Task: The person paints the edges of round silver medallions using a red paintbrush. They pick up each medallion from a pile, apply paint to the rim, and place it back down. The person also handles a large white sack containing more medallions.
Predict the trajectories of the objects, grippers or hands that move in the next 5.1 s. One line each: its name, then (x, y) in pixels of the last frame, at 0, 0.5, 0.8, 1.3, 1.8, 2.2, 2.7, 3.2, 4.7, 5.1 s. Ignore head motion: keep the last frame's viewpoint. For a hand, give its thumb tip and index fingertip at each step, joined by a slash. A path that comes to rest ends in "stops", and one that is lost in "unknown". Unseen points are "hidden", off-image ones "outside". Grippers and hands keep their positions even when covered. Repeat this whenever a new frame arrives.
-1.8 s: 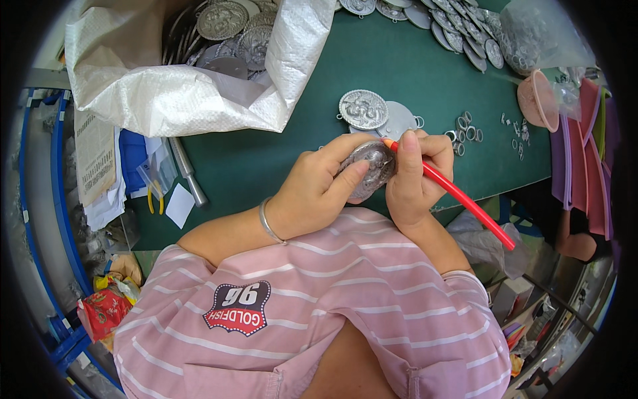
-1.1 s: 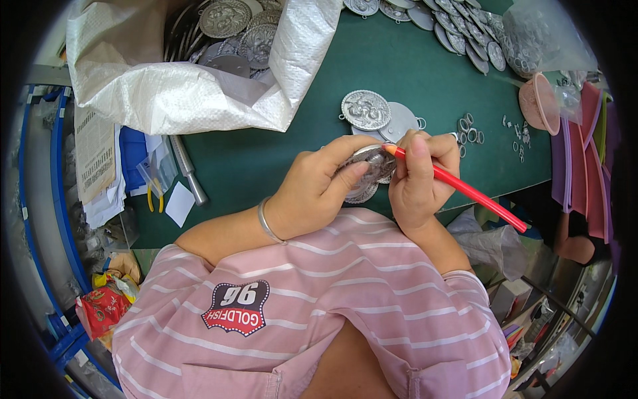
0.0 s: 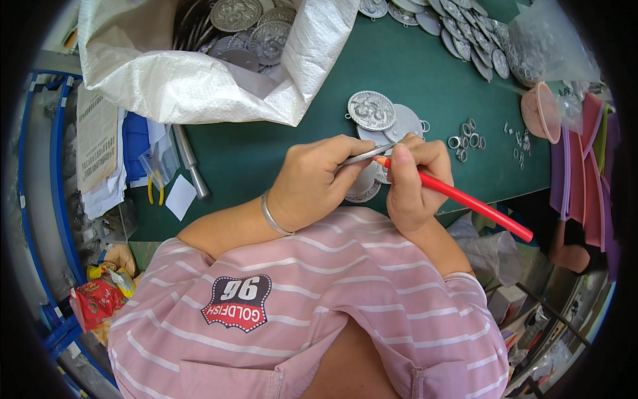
red pencil: (457, 196) (447, 199) (448, 195) (450, 181) (439, 190) (460, 173) (455, 175) (439, 196) (458, 160) (465, 173)
round silver medallion: (367, 155) (359, 161) (360, 161) (382, 143) (375, 149) (392, 141) (393, 137) (380, 149) (376, 144) (401, 134)
left hand: (361, 158)/(373, 144) (355, 163)/(363, 152) (356, 165)/(362, 153) (367, 159)/(360, 124) (357, 153)/(359, 142) (364, 161)/(363, 144) (353, 148)/(360, 133) (363, 156)/(369, 140) (338, 149)/(352, 141) (345, 132)/(358, 143)
right hand: (397, 149)/(405, 163) (388, 152)/(397, 163) (377, 157)/(384, 167) (403, 139)/(422, 138) (387, 158)/(411, 146) (423, 144)/(444, 131) (418, 143)/(435, 134) (398, 149)/(415, 155) (416, 124)/(413, 129) (424, 135)/(436, 135)

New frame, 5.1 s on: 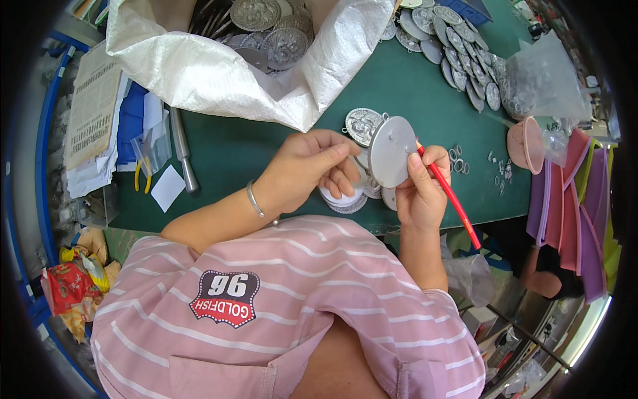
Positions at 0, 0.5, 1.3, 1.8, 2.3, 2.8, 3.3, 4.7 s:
red pencil: (450, 194) (443, 191) (445, 209) (479, 213) (432, 122) (390, 47) (422, 196) (413, 212)
round silver medallion: (393, 152) (382, 154) (392, 156) (374, 81) (287, 12) outside stops
round silver medallion: hidden hidden hidden hidden hidden (393, 28) (350, 136) (364, 147)
left hand: (343, 144)/(352, 156) (354, 148)/(364, 168) (352, 137)/(365, 169) (340, 83)/(357, 38) outside (342, 138)/(351, 147) (341, 131)/(347, 116) (341, 152)/(343, 131)
right hand: (415, 155)/(426, 156) (407, 156)/(413, 157) (411, 166)/(424, 174) (466, 180)/(462, 178) (418, 73)/(425, 74) (400, 32)/(411, 33) (399, 146)/(417, 154) (386, 159)/(408, 172)

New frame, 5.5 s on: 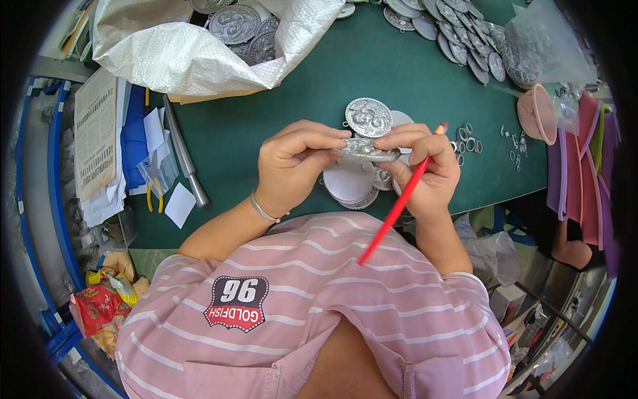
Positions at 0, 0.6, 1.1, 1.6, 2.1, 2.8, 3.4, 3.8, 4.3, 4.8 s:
red pencil: (404, 197) (470, 179) (457, 178) (451, 190) (446, 189) (438, 192) (405, 195) (429, 200) (436, 206) (427, 213)
round silver medallion: (365, 152) (347, 147) (348, 150) (344, 144) (346, 148) (347, 148) (346, 156) (344, 141) stops
right hand: (386, 158)/(415, 160) (467, 131)/(434, 114) (434, 132)/(415, 116) (416, 149)/(413, 154) (396, 148)/(399, 159) (388, 153)/(393, 167) (355, 161)/(371, 151) (401, 145)/(413, 116) (391, 169)/(390, 173) (373, 178)/(378, 176)

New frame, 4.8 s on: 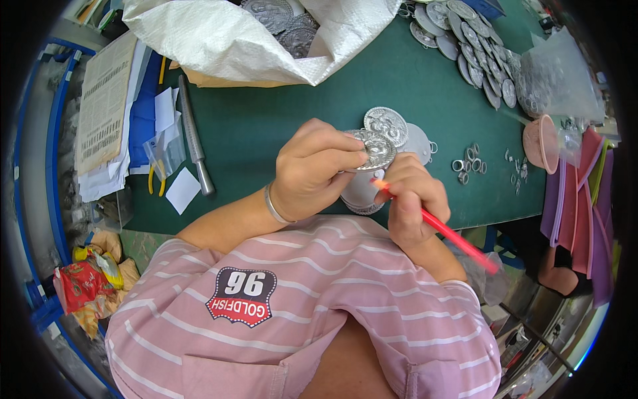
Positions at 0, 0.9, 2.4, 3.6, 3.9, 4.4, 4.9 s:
red pencil: (439, 225) (453, 183) (451, 193) (480, 179) (500, 197) (503, 156) (483, 91)
round silver medallion: (366, 151) (376, 154) (374, 146) (387, 224) (387, 227) (347, 133) (270, 0)
left hand: (349, 161)/(361, 155) (336, 117)/(345, 125) (356, 123)/(371, 106) (384, 231)/(410, 204) (390, 231)/(412, 219) (417, 194)/(440, 195) outside
right hand: (391, 186)/(396, 186) (407, 143)/(421, 138) (408, 150)/(427, 139) (490, 127)/(479, 120) (511, 149)/(499, 142) (503, 113)/(498, 114) (500, 76)/(504, 76)

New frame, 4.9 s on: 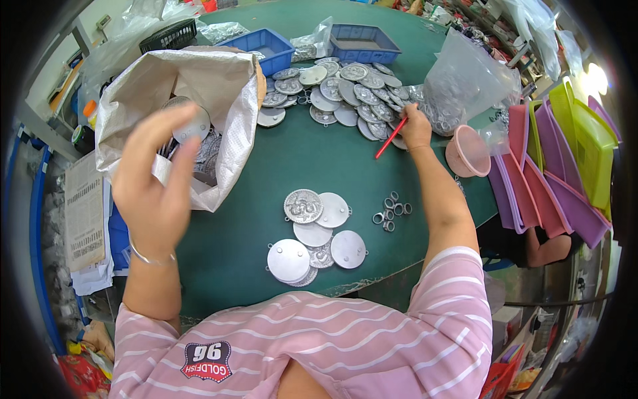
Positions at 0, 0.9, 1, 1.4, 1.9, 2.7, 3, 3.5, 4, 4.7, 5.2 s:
red pencil: (392, 137) (336, 271) (336, 270) (318, 254) (333, 267) (336, 273) (366, 253) (361, 245) (354, 249) (363, 238) (373, 227)
round silver medallion: hidden (281, 234) (282, 234) (279, 230) (283, 237) (293, 237) (284, 237) (287, 243) (284, 244) (308, 229) (297, 223)
left hand: (193, 145)/(188, 119) (277, 239)/(271, 217) (278, 239)/(276, 218) (267, 229)/(278, 213) (277, 246)/(280, 230) (282, 248)/(285, 234) (277, 244)/(279, 235) (279, 249)/(280, 240) (279, 248)/(277, 241) (259, 214)/(298, 240) (276, 232)/(279, 212)
right hand: (403, 115)/(406, 113) (305, 239)/(332, 236) (306, 237)/(333, 238) (306, 225)/(325, 224) (305, 236)/(331, 233) (315, 224)/(325, 221) (328, 231)/(326, 237) (310, 233)/(318, 243) (296, 242)/(304, 246) (326, 223)/(341, 211) (338, 204)/(340, 195)

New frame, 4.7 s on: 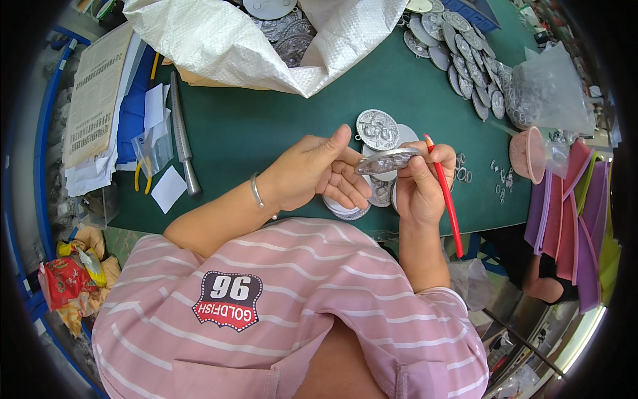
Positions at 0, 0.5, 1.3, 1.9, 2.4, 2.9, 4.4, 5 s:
red pencil: (448, 196) (455, 187) (466, 185) (474, 104) (453, 199) (437, 211) (441, 211) (459, 221)
round silver medallion: (388, 161) (377, 148) (391, 140) outside hidden hidden hidden hidden
round silver medallion: hidden hidden hidden hidden (393, 155) (385, 160) (384, 159) (366, 159)
left hand: (342, 122)/(368, 168) (357, 151)/(359, 128) (360, 151)/(357, 100) outside (390, 168)/(387, 142) (367, 159)/(368, 145) (362, 172)/(369, 152) (349, 165)/(364, 151)
right hand: (414, 162)/(433, 156) (428, 146)/(433, 137) (432, 127)/(442, 129) (486, 83)/(491, 81) (413, 154)/(441, 151) (397, 161)/(432, 167) (403, 166)/(435, 169) (424, 182)/(419, 190)

